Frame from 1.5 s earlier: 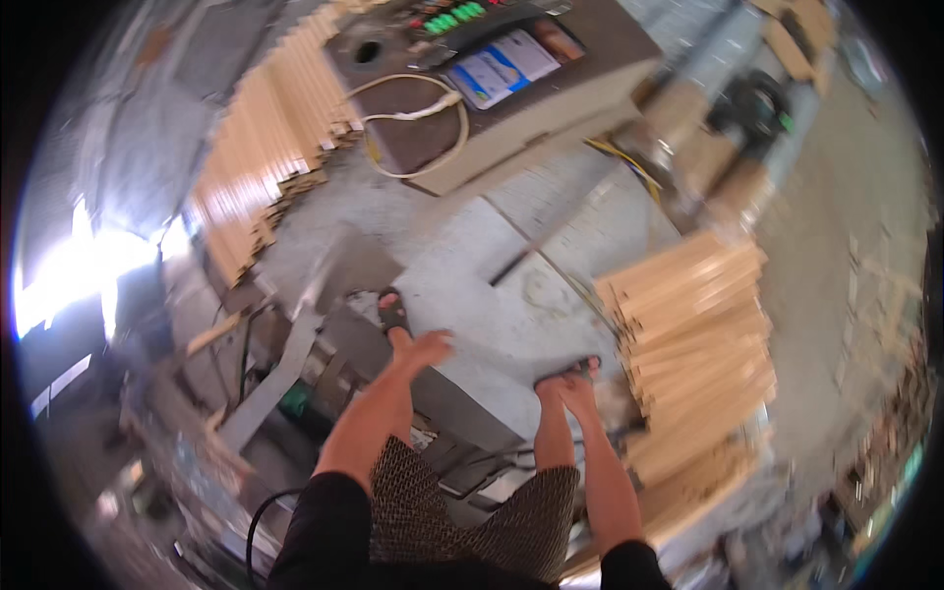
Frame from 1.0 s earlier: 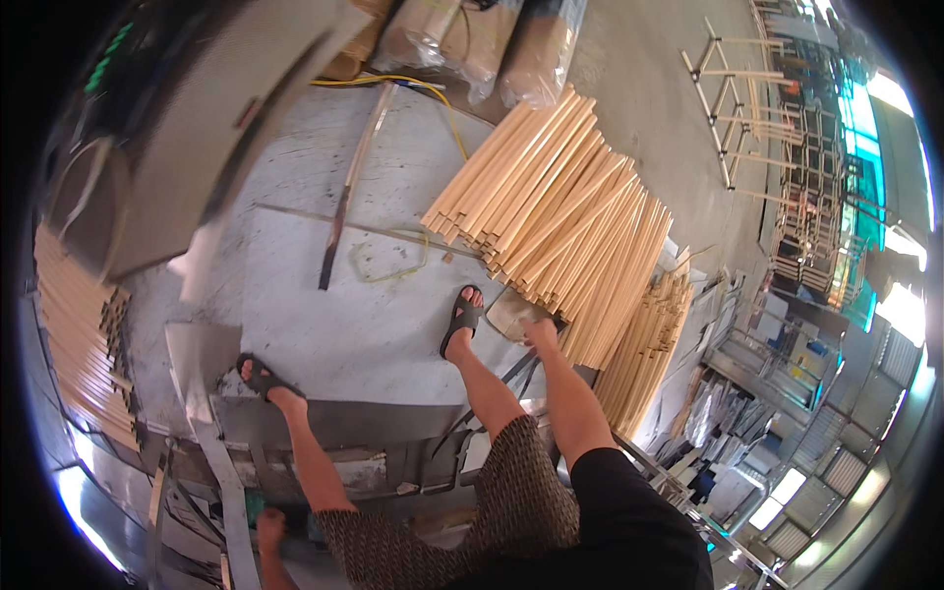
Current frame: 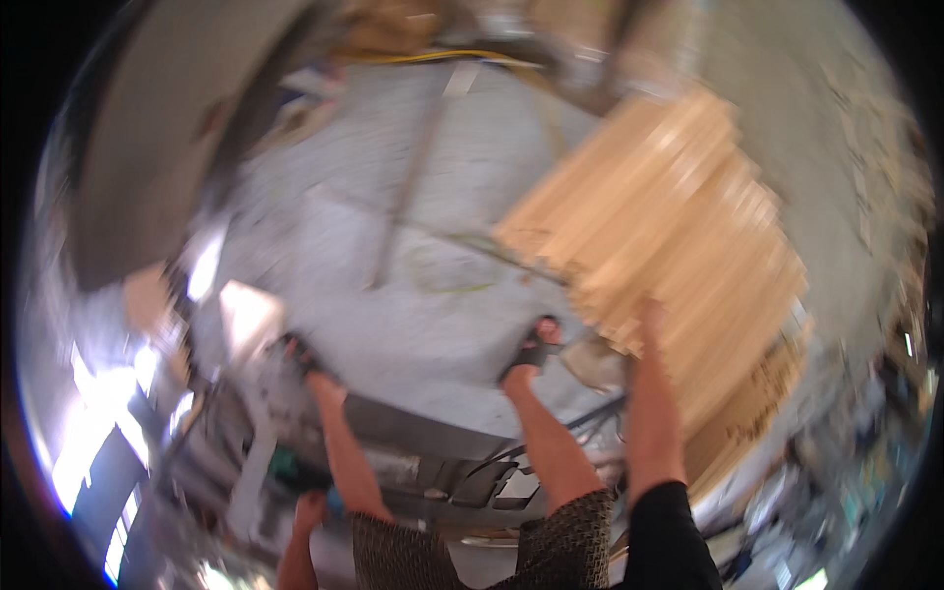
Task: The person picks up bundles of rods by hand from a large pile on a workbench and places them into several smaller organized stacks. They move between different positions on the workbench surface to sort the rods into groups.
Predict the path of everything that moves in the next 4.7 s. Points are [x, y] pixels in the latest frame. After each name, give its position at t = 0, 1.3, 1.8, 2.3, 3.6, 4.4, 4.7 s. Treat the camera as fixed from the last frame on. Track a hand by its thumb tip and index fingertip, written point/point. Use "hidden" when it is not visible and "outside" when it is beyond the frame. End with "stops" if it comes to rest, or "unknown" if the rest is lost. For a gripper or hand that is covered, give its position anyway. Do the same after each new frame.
left hand: [319, 509]/[321, 510] outside outside outside [157, 311]/[163, 323] [146, 310]/[152, 307] [150, 314]/[158, 311]
right hand: [619, 291]/[630, 297] [167, 386]/[174, 371] [139, 356]/[146, 342] [136, 304]/[145, 296] [146, 280]/[158, 252] stops

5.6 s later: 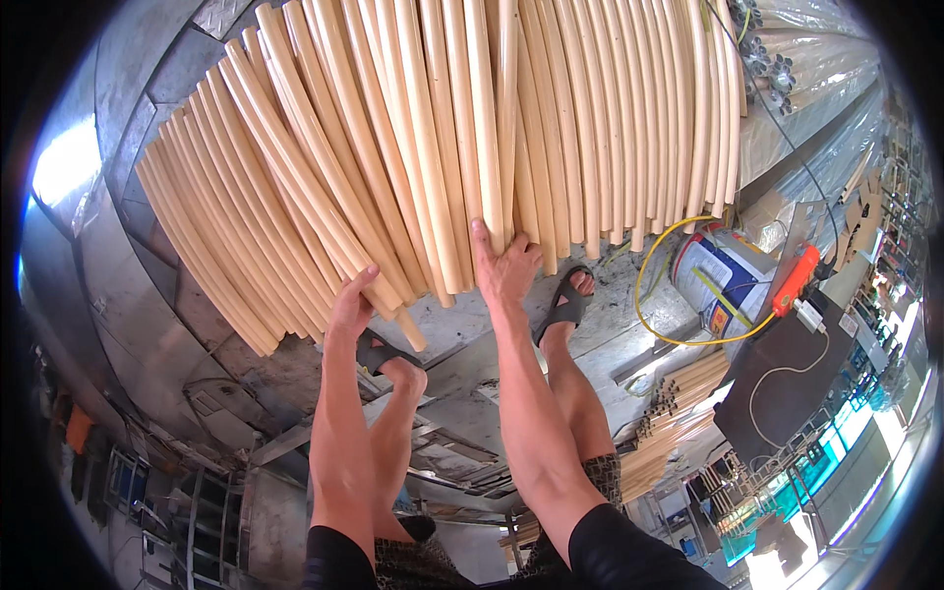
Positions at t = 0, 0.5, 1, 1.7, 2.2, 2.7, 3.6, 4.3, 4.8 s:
bundle of light wood-colored rods: [395, 140] [391, 150] [394, 161] [380, 164] [375, 168] [524, 408] [633, 525] [717, 451] [704, 406]
left hand: [371, 266]/[379, 261] [390, 261]/[387, 255] [384, 256]/[385, 252] [371, 259]/[383, 252] [363, 280]/[384, 265] [513, 501]/[516, 459] [621, 558]/[613, 544] [705, 469]/[694, 463] [685, 427]/[683, 410]
right hand: [473, 228]/[520, 239] [439, 239]/[492, 235] [450, 218]/[460, 217] [432, 248]/[439, 222] [434, 270]/[443, 232] [577, 484]/[542, 447] [631, 549]/[608, 545] [701, 478]/[695, 470] [683, 430]/[677, 421]

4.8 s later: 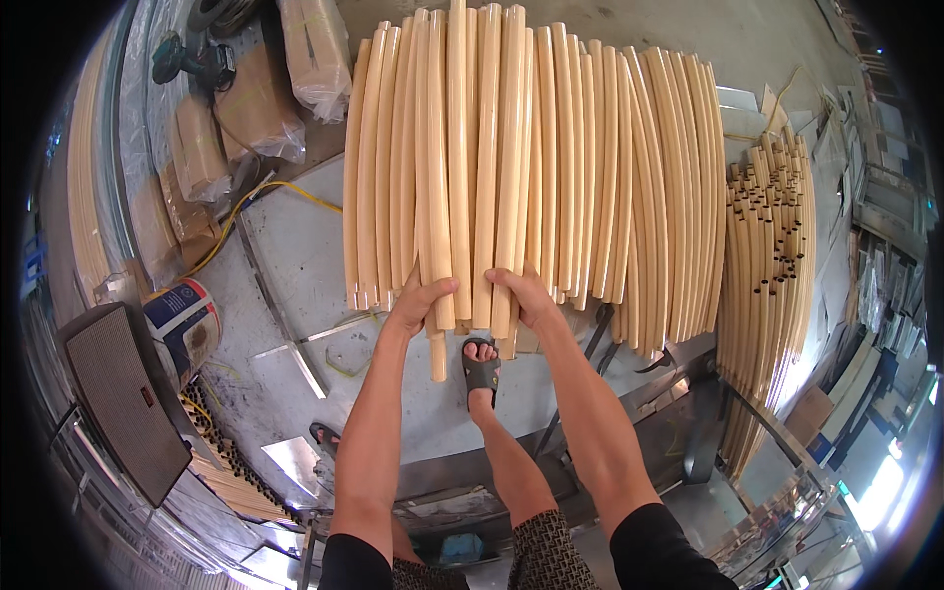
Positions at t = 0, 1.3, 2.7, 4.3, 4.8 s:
bundle of light wood-colored rods: [472, 165] [424, 176] hidden hidden hidden
left hand: [456, 281]/[447, 252] [386, 276]/[364, 253] [365, 498]/[366, 485] [291, 519]/[302, 521] [279, 511]/[293, 509]
right hand: [491, 271]/[492, 261] [410, 324]/[435, 329] [493, 418]/[508, 421] [266, 487]/[275, 477] [260, 484]/[271, 471]

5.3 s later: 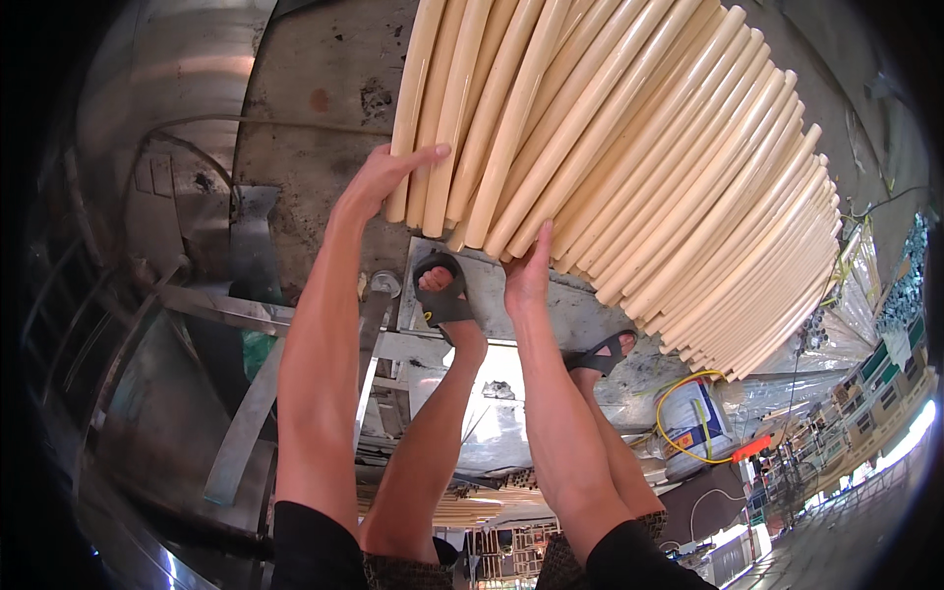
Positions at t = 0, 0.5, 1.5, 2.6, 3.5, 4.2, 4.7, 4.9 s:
bundle of light wood-colored rods: [501, 106] [502, 107] [519, 100] [591, 520] [544, 561] [598, 523] [592, 476] [593, 473]
left hand: [444, 150]/[431, 152] [421, 127]/[417, 142] [476, 152]/[463, 146] [542, 549]/[538, 514] [528, 580]/[523, 571] [589, 533]/[586, 518] [583, 492]/[584, 475] [580, 486]/[587, 469]
right hand: [555, 228]/[527, 216] [544, 174]/[528, 174] [548, 194]/[525, 179] [585, 556]/[561, 520] [543, 587]/[525, 574] [579, 539]/[575, 528] [572, 493]/[567, 482] [572, 493]/[568, 485]

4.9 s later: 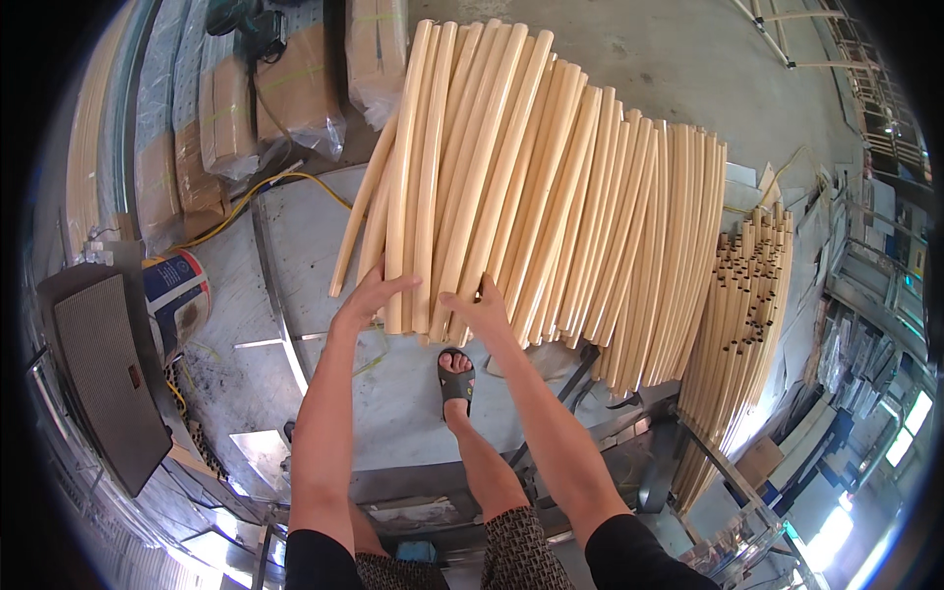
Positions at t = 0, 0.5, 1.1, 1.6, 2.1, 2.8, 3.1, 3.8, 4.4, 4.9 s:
left hand: [418, 278]/[401, 251] [402, 294]/[365, 259] [365, 518]/[364, 511] [308, 549]/[319, 542] [255, 541]/[265, 536] [213, 471]/[225, 473] [209, 464]/[222, 466] [213, 470]/[228, 474] [208, 472]/[221, 470] [204, 471]/[215, 468]
right hand: [444, 297]/[467, 277] [463, 297]/[508, 259] [508, 411]/[522, 393] [278, 475]/[286, 454] [199, 466]/[211, 462] [197, 435]/[218, 429] [196, 435]/[215, 428] [206, 445]/[222, 440] [190, 439]/[203, 431] [188, 444]/[198, 428]

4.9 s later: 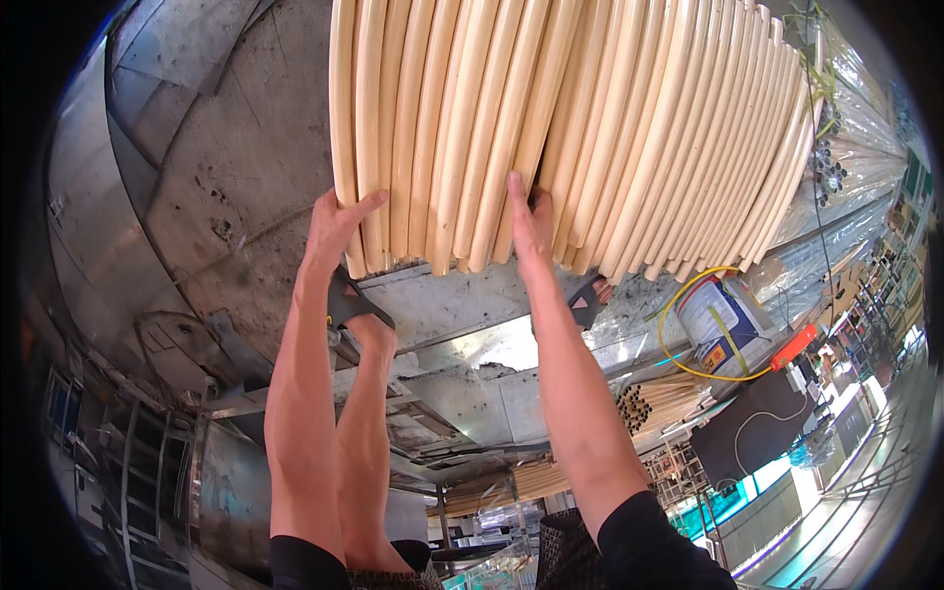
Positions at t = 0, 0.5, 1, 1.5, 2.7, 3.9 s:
bundle of light wood-colored rods: [440, 125] [439, 125] [448, 131] [454, 129] [553, 389] [585, 495]
left hand: [384, 192]/[369, 192] [374, 173]/[372, 184] [381, 175]/[387, 180] [386, 177]/[391, 177] [518, 454]/[519, 417] [578, 528]/[567, 510]
right hand: [510, 175]/[525, 187] [510, 158]/[503, 168] [528, 168]/[502, 166] [537, 171]/[506, 161] [609, 440]/[575, 402] [602, 522]/[587, 510]

